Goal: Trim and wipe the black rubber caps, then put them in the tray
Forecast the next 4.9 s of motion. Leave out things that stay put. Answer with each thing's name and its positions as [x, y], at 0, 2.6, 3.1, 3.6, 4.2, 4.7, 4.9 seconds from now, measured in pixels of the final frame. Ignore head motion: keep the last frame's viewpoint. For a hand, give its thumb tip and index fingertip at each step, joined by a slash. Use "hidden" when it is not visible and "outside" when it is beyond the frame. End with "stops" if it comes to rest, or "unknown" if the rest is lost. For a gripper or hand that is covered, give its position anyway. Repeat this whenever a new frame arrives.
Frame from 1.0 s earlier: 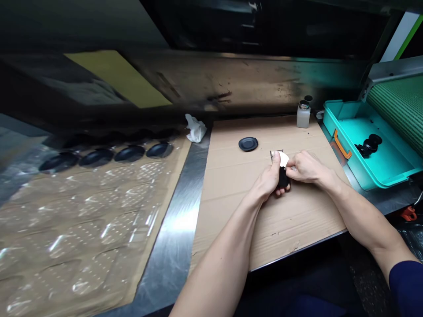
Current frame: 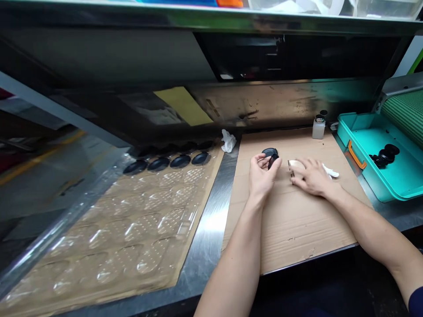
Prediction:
black oval rubber cap: [271, 159] [286, 170] [279, 168] [282, 173] [289, 169] stops
cream half-round sponge: [297, 166] [307, 155] [295, 159] [286, 171] [289, 163] [273, 158] [267, 156]
left hand: [277, 158]/[268, 155] [286, 166]/[284, 160] [271, 160]/[274, 156] [281, 162]/[289, 159] [285, 159]/[290, 157] [281, 150]/[290, 157] [282, 151]/[292, 156]
right hand: [295, 177]/[292, 166] [301, 164]/[301, 150] [293, 169]/[293, 158] [286, 176]/[285, 165] [293, 172]/[293, 163] [282, 171]/[285, 162] [285, 168]/[286, 159]

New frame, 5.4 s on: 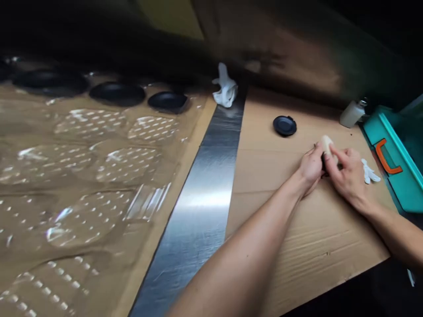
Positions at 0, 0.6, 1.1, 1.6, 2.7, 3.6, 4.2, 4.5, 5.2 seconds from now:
black oval rubber cap: [324, 160] [309, 159] [304, 160] [306, 159] [297, 153] [312, 160] [313, 165] [319, 171] [320, 175]
cream half-round sponge: [327, 145] [354, 152] [336, 157] [342, 153] [344, 205] stops
small white wiping cloth: [369, 173] [369, 173] [369, 173] [369, 173] [363, 157] [368, 127] [338, 159] hidden hidden
left hand: [324, 143]/[334, 146] [318, 148]/[330, 150] [324, 151]/[330, 150] [320, 152]/[329, 152] [311, 136]/[321, 142] [318, 148]/[338, 157] [318, 139]/[339, 164] [333, 142]/[343, 173] [340, 149]/[346, 181]
right hand: [329, 161]/[328, 151] [348, 156]/[348, 144] [328, 163]/[327, 156] [331, 159]/[332, 159] [359, 146]/[350, 147] [362, 118]/[355, 125] [336, 159]/[327, 161] [334, 164]/[327, 166] [339, 168]/[334, 172]

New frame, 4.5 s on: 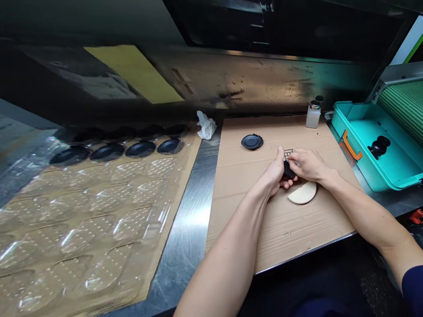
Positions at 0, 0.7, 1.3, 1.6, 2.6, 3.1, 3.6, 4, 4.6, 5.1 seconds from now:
black oval rubber cap: [288, 170] [289, 173] [286, 171] [275, 161] [246, 193] [250, 191] [253, 190] stops
black oval rubber cap: hidden hidden hidden hidden hidden [383, 157] [355, 137] [270, 149] [277, 154] [282, 159]
cream half-round sponge: [303, 194] [303, 194] [303, 194] [303, 194] [303, 194] [303, 194] [303, 194] [300, 196] [285, 158] [289, 157]
small white wiping cloth: hidden hidden hidden [313, 150] [305, 155] [310, 157] [315, 159] [319, 160] stops
left hand: [280, 144]/[297, 167] [287, 148]/[299, 174] [279, 146]/[299, 168] [260, 147]/[287, 156] [272, 187]/[264, 179] [389, 160]/[380, 154] [360, 127]/[356, 126] [262, 142]/[274, 139] [275, 147]/[294, 151] [277, 147]/[292, 155]
right hand: [290, 161]/[288, 164] [294, 164]/[294, 168] [295, 159]/[293, 161] [305, 148]/[303, 151] [299, 154]/[297, 156] unknown

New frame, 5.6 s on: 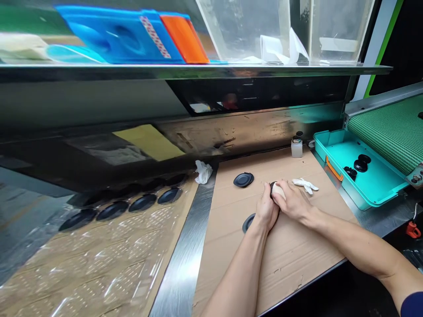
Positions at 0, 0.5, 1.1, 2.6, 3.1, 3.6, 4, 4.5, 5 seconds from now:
black oval rubber cap: [272, 188] [273, 199] [271, 194] [271, 195] [281, 201] [283, 205] [284, 208] stops
cream half-round sponge: [278, 191] [276, 188] [279, 182] [277, 191] stops
small white wiping cloth: [305, 185] [305, 185] [305, 185] [291, 178] hidden hidden hidden hidden hidden
left hand: [267, 181]/[282, 179] [269, 183]/[281, 185] [263, 183]/[275, 185] [265, 184]/[282, 186] [273, 185]/[289, 194] [280, 182]/[289, 205] [283, 184]/[292, 209] [285, 184]/[293, 207] [285, 184]/[293, 205]
right hand: [278, 188]/[279, 179] [276, 186]/[280, 183] [273, 192]/[279, 186] [287, 177]/[285, 181] [284, 192]/[281, 195] [284, 196]/[287, 200] [290, 199]/[293, 205] stops

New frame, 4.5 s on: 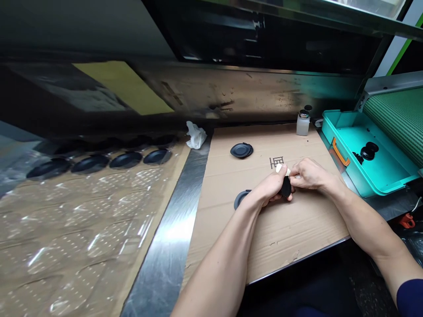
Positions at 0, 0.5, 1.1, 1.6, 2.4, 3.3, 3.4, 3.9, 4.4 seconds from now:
black oval rubber cap: [286, 188] [286, 187] [264, 170] [265, 163] [273, 161] [273, 161] [273, 161] [271, 161] [234, 208]
cream half-round sponge: [281, 168] [281, 168] [281, 168] [270, 165] [287, 161] [288, 162] [289, 162] [287, 161] [288, 166]
left hand: [288, 162]/[294, 187] [288, 162]/[294, 186] [261, 161]/[278, 162] [254, 152]/[269, 152] [289, 165]/[256, 136] [285, 165]/[263, 153] [286, 166]/[262, 152] [286, 164]/[265, 151] [237, 194]/[232, 200]
right hand: [293, 180]/[293, 187] [293, 179]/[294, 185] [300, 160]/[300, 158] [271, 173]/[268, 162] [283, 172]/[282, 168] stops

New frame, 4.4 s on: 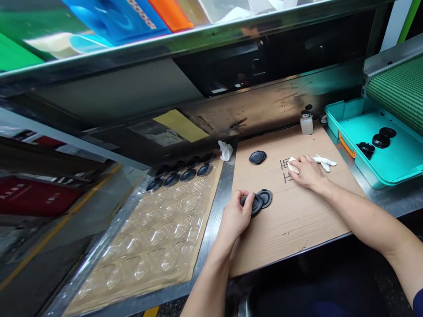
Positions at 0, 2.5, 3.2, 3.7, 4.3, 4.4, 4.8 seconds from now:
black oval rubber cap: [253, 204] hidden [243, 203] stops
black oval rubber cap: hidden [354, 110] [279, 168] [281, 166] stops
cream half-round sponge: [293, 165] hidden [271, 159] [274, 159] [281, 162] [280, 165] [280, 172]
left hand: [254, 193]/[252, 198] [359, 108]/[355, 101] [276, 161]/[283, 156] [277, 161]/[283, 158] [276, 160]/[283, 157] [275, 160]/[283, 157] [279, 160]/[286, 158]

